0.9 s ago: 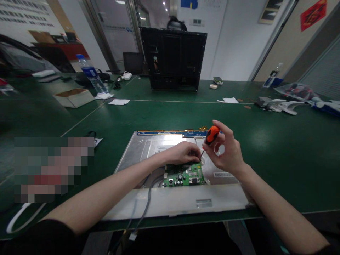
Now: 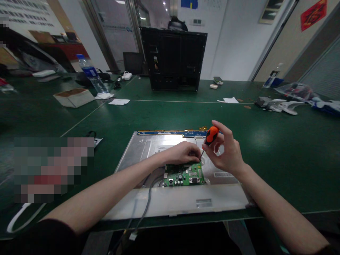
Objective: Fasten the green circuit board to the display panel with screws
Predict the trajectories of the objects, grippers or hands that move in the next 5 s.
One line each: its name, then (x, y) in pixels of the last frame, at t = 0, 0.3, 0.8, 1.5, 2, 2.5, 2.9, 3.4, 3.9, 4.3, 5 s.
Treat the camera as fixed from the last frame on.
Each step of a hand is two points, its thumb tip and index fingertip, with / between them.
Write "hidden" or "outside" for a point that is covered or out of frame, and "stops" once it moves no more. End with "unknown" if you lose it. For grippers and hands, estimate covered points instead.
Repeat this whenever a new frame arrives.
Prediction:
left hand: (199, 162)/(200, 162) (199, 162)/(201, 162) (198, 158)/(198, 157) (169, 152)/(170, 151) (192, 175)/(195, 177) (203, 179)/(203, 183) (203, 181)/(203, 183) (200, 185)/(203, 184) (201, 182)/(202, 184) (196, 180)/(199, 184) (202, 181)/(202, 185)
right hand: (207, 147)/(213, 122) (207, 146)/(214, 122) (209, 143)/(220, 119) (207, 144)/(219, 121) (209, 143)/(221, 119) (208, 143)/(219, 120) (208, 143)/(217, 121) (207, 144)/(216, 121) (207, 144)/(216, 121) (207, 145)/(216, 122) (208, 143)/(220, 120)

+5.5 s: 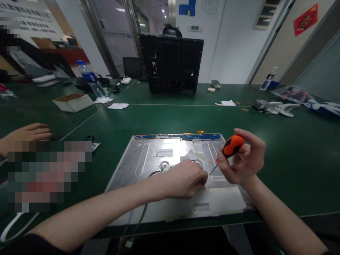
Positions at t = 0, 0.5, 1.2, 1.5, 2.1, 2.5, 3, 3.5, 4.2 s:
orange and black screwdriver: (229, 150) (224, 162) (228, 164) (225, 167) (227, 170) (227, 170) (225, 170) (222, 171) (218, 171)
right hand: (220, 154)/(240, 133) (214, 169)/(230, 145) (216, 170)/(237, 148) (215, 171)/(236, 151) (215, 174)/(237, 155) (214, 174)/(237, 157) (212, 175)/(234, 158) (210, 173)/(231, 158) (209, 177)/(228, 158)

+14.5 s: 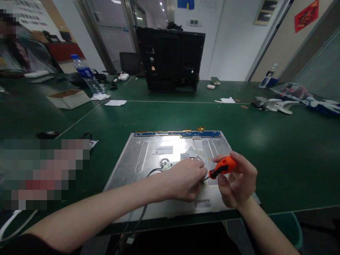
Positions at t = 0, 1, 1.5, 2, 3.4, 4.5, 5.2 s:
right hand: (218, 177)/(232, 157) (219, 177)/(235, 158) (214, 175)/(236, 162) (215, 174)/(237, 160) (213, 174)/(234, 163) (216, 176)/(233, 159) (211, 173)/(234, 162)

